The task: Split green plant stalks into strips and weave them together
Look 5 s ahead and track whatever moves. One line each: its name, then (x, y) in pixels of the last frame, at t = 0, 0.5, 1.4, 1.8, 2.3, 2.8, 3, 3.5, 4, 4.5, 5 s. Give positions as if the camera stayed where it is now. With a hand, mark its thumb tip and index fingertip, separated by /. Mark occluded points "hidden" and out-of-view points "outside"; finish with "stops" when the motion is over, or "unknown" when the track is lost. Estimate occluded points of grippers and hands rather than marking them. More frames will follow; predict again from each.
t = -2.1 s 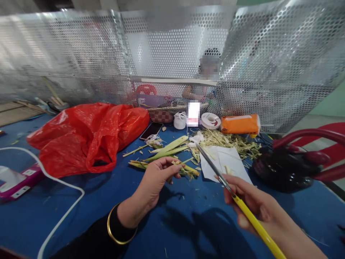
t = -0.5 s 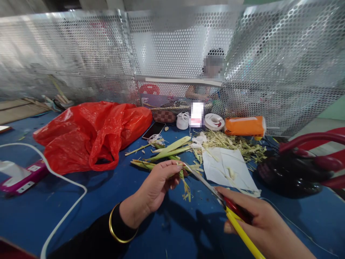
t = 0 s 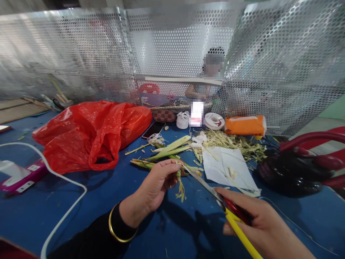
scissors with yellow and red handles: (225, 206) (225, 207) (235, 194) (222, 204) (226, 205) (237, 191) (235, 197) (229, 196) (225, 202) (223, 200) (230, 201)
small woven green stalk piece: (180, 179) (181, 179) (181, 169) (184, 167) (182, 166) (200, 190) (202, 195) (213, 197) (208, 199) (209, 196) (186, 173)
left hand: (183, 166)/(183, 167) (183, 166)/(183, 166) (180, 162)/(186, 161) (180, 164)/(188, 157) (186, 165)/(184, 157) (204, 189)/(194, 185) (207, 192)/(196, 189) (200, 189)/(203, 182) (217, 206)/(209, 199) (210, 192)/(208, 199) (183, 162)/(182, 168)
right hand: (220, 222)/(209, 192) (219, 221)/(208, 191) (227, 199)/(219, 180) (215, 214)/(206, 194) (217, 216)/(210, 189) (220, 194)/(229, 174) (220, 199)/(224, 177) (213, 204)/(216, 182) (207, 212)/(208, 184) (211, 206)/(206, 192) (219, 209)/(216, 183)

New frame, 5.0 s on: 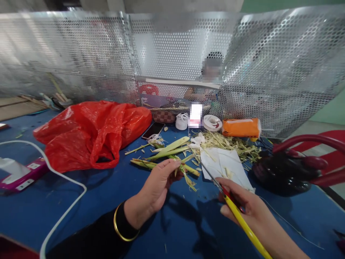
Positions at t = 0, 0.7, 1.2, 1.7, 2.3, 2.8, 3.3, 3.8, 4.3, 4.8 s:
scissors with yellow and red handles: (226, 197) (222, 203) (222, 204) (223, 205) (223, 206) (231, 197) (219, 199) stops
small woven green stalk piece: (185, 171) (181, 176) (178, 177) (177, 177) (176, 178) (177, 176) (193, 168) (200, 147) (200, 156) (198, 151)
left hand: (182, 161)/(181, 167) (183, 163)/(183, 171) (182, 164)/(183, 171) (180, 164)/(181, 171) (181, 163)/(181, 171) (181, 161)/(181, 167) (197, 154)/(192, 157) (203, 146)/(200, 150) (207, 150)/(199, 154) (202, 147)/(196, 149)
right hand: (216, 206)/(213, 181) (214, 213)/(207, 185) (214, 213)/(206, 188) (214, 213)/(205, 189) (215, 214)/(204, 190) (221, 198)/(218, 179) (229, 207)/(212, 189) (207, 148)/(205, 150) (207, 151)/(205, 156) (198, 151)/(199, 152)

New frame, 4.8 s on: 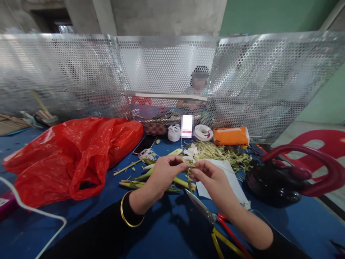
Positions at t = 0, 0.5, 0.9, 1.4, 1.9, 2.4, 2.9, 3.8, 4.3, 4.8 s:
left hand: (193, 166)/(188, 168) (194, 167)/(188, 172) (191, 166)/(188, 170) (187, 161)/(184, 167) (189, 162)/(182, 170) (183, 152)/(183, 165) (181, 151)/(187, 157) (192, 167)/(186, 169) (190, 165)/(186, 170) (188, 160)/(183, 168)
right hand: (190, 170)/(191, 171) (186, 179)/(193, 184) (185, 175)/(189, 182) (184, 176)/(187, 177) (187, 178)/(189, 189) (185, 174)/(189, 186) (190, 171)/(191, 182) (185, 176)/(187, 187) (187, 172)/(186, 180) (186, 174)/(186, 177)

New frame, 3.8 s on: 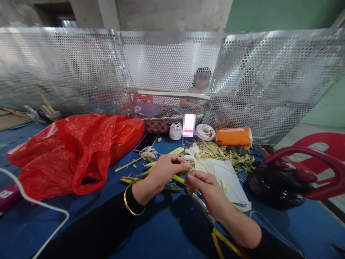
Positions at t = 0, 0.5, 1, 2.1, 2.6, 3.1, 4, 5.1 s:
small woven green stalk piece: (190, 169) (191, 168) (189, 167) (188, 166) (184, 162) (185, 161) (187, 162) (188, 164)
left hand: (194, 166)/(188, 168) (193, 164)/(188, 169) (190, 159)/(185, 167) (189, 159)/(184, 163) (192, 161)/(184, 160) (189, 161)/(184, 160) (194, 165)/(189, 162) (192, 163)/(187, 163)
right hand: (187, 175)/(189, 186) (189, 171)/(188, 179) (188, 172)/(188, 176) (193, 166)/(189, 175) (186, 177)/(187, 181) (189, 171)/(189, 178) (190, 173)/(192, 175) (186, 176)/(185, 182)

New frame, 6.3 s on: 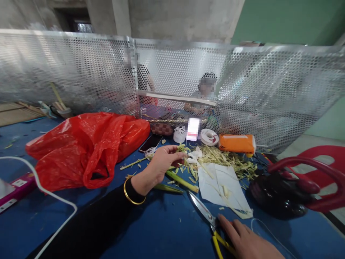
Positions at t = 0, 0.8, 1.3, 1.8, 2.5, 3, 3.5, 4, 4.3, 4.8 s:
scissors with yellow and red handles: hidden (239, 229) (242, 240) (243, 241) (242, 245) (234, 251) (222, 241) stops
small woven green stalk piece: (183, 153) (195, 169) (200, 181) (201, 182) (201, 186) (198, 176) (199, 169) (199, 173) (200, 171) (202, 182)
left hand: (190, 155)/(185, 154) (202, 173)/(194, 170) (210, 189)/(204, 186) (211, 191)/(204, 187) (209, 197)/(205, 192) (206, 184)/(200, 181) (206, 175)/(200, 173) (209, 179)/(200, 175) (210, 181)/(200, 172) (213, 191)/(208, 193)

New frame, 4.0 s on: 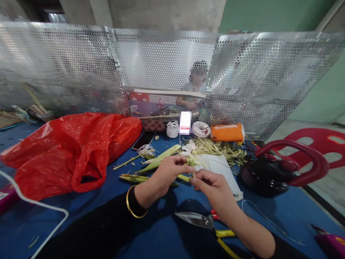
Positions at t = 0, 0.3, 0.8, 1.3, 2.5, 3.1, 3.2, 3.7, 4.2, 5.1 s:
small woven green stalk piece: (191, 165) (192, 164) (195, 173) (195, 172) hidden hidden hidden hidden hidden hidden
left hand: (200, 170)/(192, 167) (201, 172)/(192, 165) (205, 180)/(200, 183) (206, 177)/(201, 182) (189, 159)/(189, 160) (173, 147)/(172, 154) (164, 150)/(167, 147) (118, 204)/(113, 207) (166, 173)/(169, 173) (160, 163)/(157, 161)
right hand: (190, 178)/(194, 188) (201, 169)/(200, 176) (197, 169)/(200, 170) (199, 166)/(198, 170) (217, 148)/(213, 156) (206, 202)/(203, 196) (209, 212)/(205, 205) (219, 222)/(208, 210) (219, 217)/(212, 216) (219, 218)/(211, 215)

